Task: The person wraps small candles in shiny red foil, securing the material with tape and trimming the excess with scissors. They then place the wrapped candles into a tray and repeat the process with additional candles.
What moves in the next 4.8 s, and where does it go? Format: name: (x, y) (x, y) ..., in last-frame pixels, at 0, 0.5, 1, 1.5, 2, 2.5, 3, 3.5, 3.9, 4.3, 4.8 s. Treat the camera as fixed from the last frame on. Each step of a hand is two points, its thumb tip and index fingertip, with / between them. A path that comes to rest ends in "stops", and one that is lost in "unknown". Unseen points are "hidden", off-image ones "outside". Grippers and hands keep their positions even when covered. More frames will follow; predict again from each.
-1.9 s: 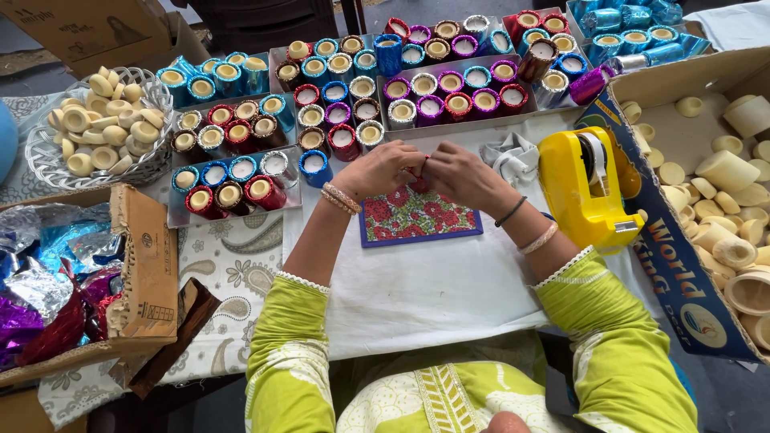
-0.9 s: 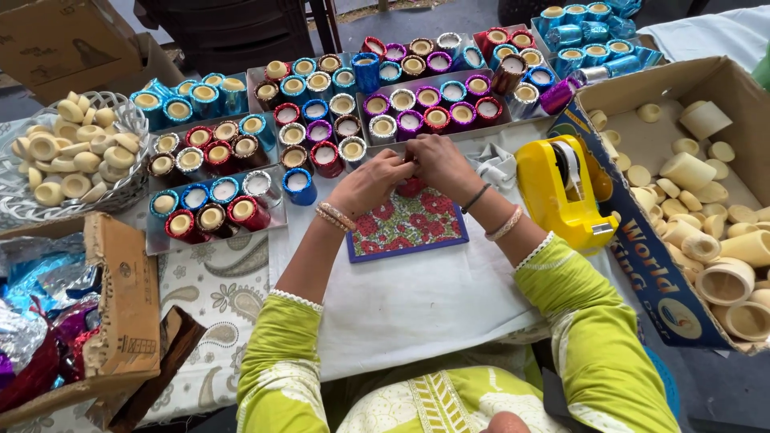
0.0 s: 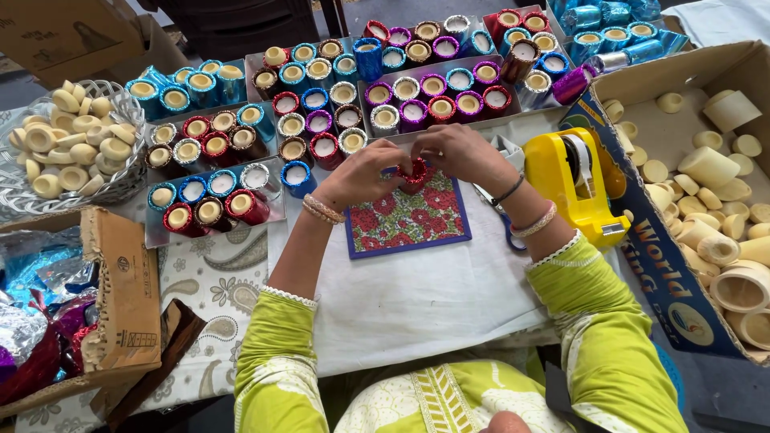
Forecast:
red foil-wrapped cylinder: (414, 177) (415, 177) (399, 176) (397, 183) (401, 189) stops
left hand: (401, 185)/(407, 173) (406, 163)/(403, 156) (390, 161)/(397, 155) (397, 169)/(404, 157) (397, 179)/(387, 168) (395, 197)/(393, 184) (398, 197)/(404, 182) (393, 195)/(399, 189) (391, 168)/(392, 161) (396, 174)/(398, 159) (396, 174)/(391, 167)
right hand: (423, 161)/(415, 155) (427, 167)/(413, 167) (422, 146)/(415, 137) (412, 171)/(408, 161) (418, 186)/(406, 177) (417, 186)/(406, 182) (414, 179)/(412, 159) (416, 147)/(417, 149) (408, 169)/(408, 163) (407, 173)/(408, 160) (417, 193)/(406, 177)

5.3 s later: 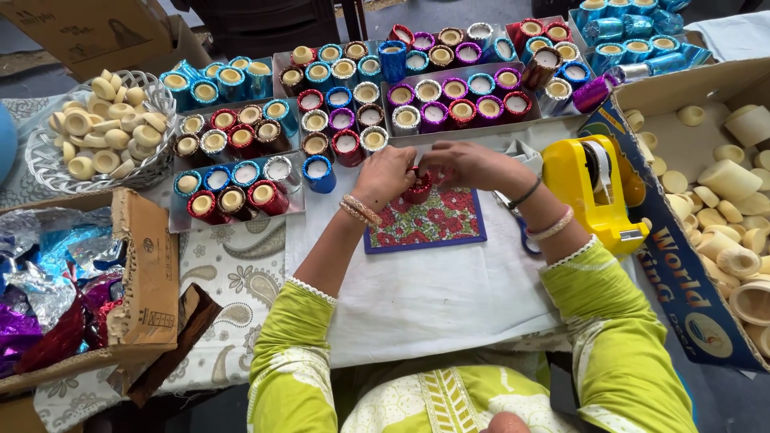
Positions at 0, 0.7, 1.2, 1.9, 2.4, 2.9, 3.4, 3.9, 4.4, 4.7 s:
left hand: (410, 174)/(406, 167) (415, 168)/(402, 160) (407, 191)/(416, 176) (411, 188)/(418, 174) (416, 150)/(415, 151) (420, 159)/(415, 157) (421, 167)/(414, 160) (420, 166)/(410, 164) (419, 165)/(413, 157) (418, 168)/(403, 161)
right hand: (438, 188)/(422, 170) (436, 181)/(432, 162) (434, 188)/(428, 178) (436, 187)/(433, 177) (430, 160)/(433, 152) (428, 164)/(430, 153) (431, 167)/(428, 147) (430, 156)/(430, 141) (430, 163)/(428, 146) (443, 145)/(444, 138)

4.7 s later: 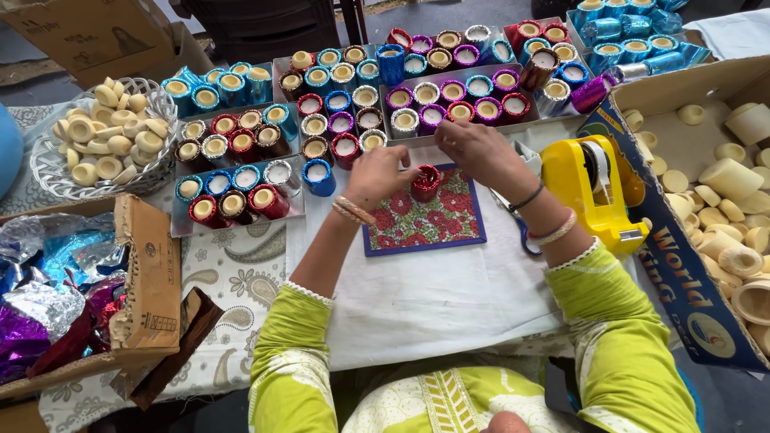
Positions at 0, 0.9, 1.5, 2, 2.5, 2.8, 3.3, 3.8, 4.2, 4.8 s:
left hand: (415, 172)/(400, 165) (410, 191)/(420, 177) (412, 196)/(418, 184) (413, 193)/(420, 182) (409, 194)/(416, 173) (440, 203)/(429, 158) (421, 202)/(434, 143) stops
right hand: (440, 149)/(441, 143) (437, 192)/(427, 176) (436, 192)/(425, 182) (438, 194)/(429, 180) (440, 190)/(429, 162) (440, 178)/(424, 153) (439, 186)/(425, 171) (430, 188)/(428, 180) stops

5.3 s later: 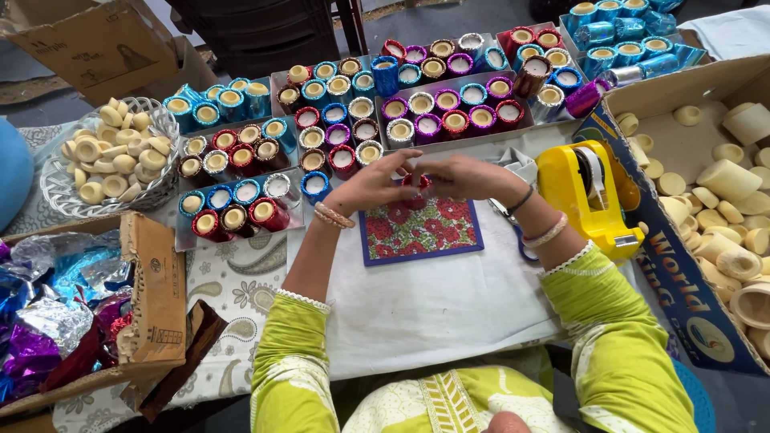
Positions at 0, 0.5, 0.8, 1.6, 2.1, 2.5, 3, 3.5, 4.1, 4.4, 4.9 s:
left hand: (416, 204)/(422, 153) (407, 176)/(409, 169) (408, 182)/(408, 168) (407, 183)/(404, 174) (400, 178)/(396, 168) (405, 205)/(410, 195) (399, 204)/(402, 188) (397, 206)/(403, 193) (237, 135)/(231, 125) (159, 157)/(139, 148) (106, 140)/(100, 134)
right hand: (427, 194)/(413, 179) (420, 174)/(424, 164) (416, 184)/(418, 170) (418, 184)/(422, 170) (422, 174)/(423, 166) (420, 176)/(420, 173) (420, 170)/(422, 168) (420, 159)/(414, 170) (412, 160)/(409, 174) stops

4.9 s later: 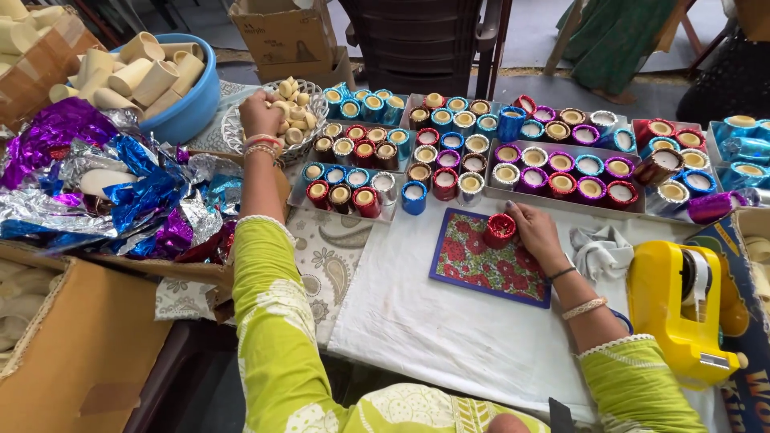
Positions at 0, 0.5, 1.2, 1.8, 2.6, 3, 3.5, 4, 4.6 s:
small round wooden cap: hidden (346, 118) (500, 218) (503, 226) (506, 228) (500, 227) stops
left hand: (274, 107)/(272, 102) (349, 131)/(349, 105) (502, 231)/(509, 208) (495, 230)/(500, 223) (495, 234)/(499, 228) (489, 225)/(495, 217) (496, 242)/(500, 229) (483, 225)/(491, 217) (499, 236)/(503, 210)
right hand: (510, 204)/(505, 212) (509, 202)/(506, 208) (583, 235)/(585, 229) (584, 234)/(582, 230) (580, 231)/(580, 219) (518, 217)/(514, 213) (508, 230)/(506, 218) (515, 212)/(510, 210) (507, 221)/(508, 221)

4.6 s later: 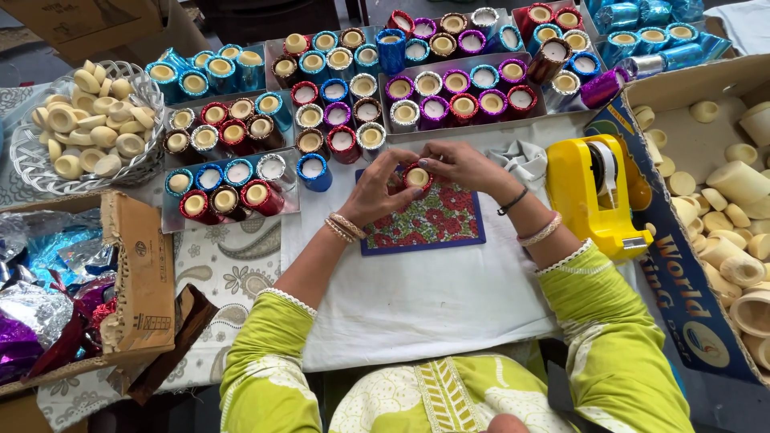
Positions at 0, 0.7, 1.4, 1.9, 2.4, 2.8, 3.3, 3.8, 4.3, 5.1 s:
red foil-wrapped cylinder: (416, 183) (416, 181) (414, 183) (412, 181) (396, 162) (398, 164) (401, 159) (400, 168) (332, 185) (323, 201)
small round wooden cap: (416, 178) (416, 177) (415, 178) (412, 179) (389, 160) (392, 161) (393, 154) (398, 167) (331, 180) (319, 194)
left hand: (419, 186)/(415, 157) (424, 196)/(417, 152) (422, 203)/(421, 150) (418, 207)/(424, 146) (411, 181)/(396, 125) (407, 176)/(396, 127) (415, 176)/(399, 131) (409, 185)/(403, 128) (344, 198)/(356, 144) (316, 194)/(328, 182)
right hand: (423, 165)/(423, 163) (420, 164)/(424, 162) (423, 165)/(427, 165) (423, 194)/(416, 161) (407, 184)/(400, 148) (404, 188)/(398, 145) (400, 180)/(400, 138) (400, 191)/(398, 144) (397, 196)/(388, 169) (398, 195)/(387, 174)

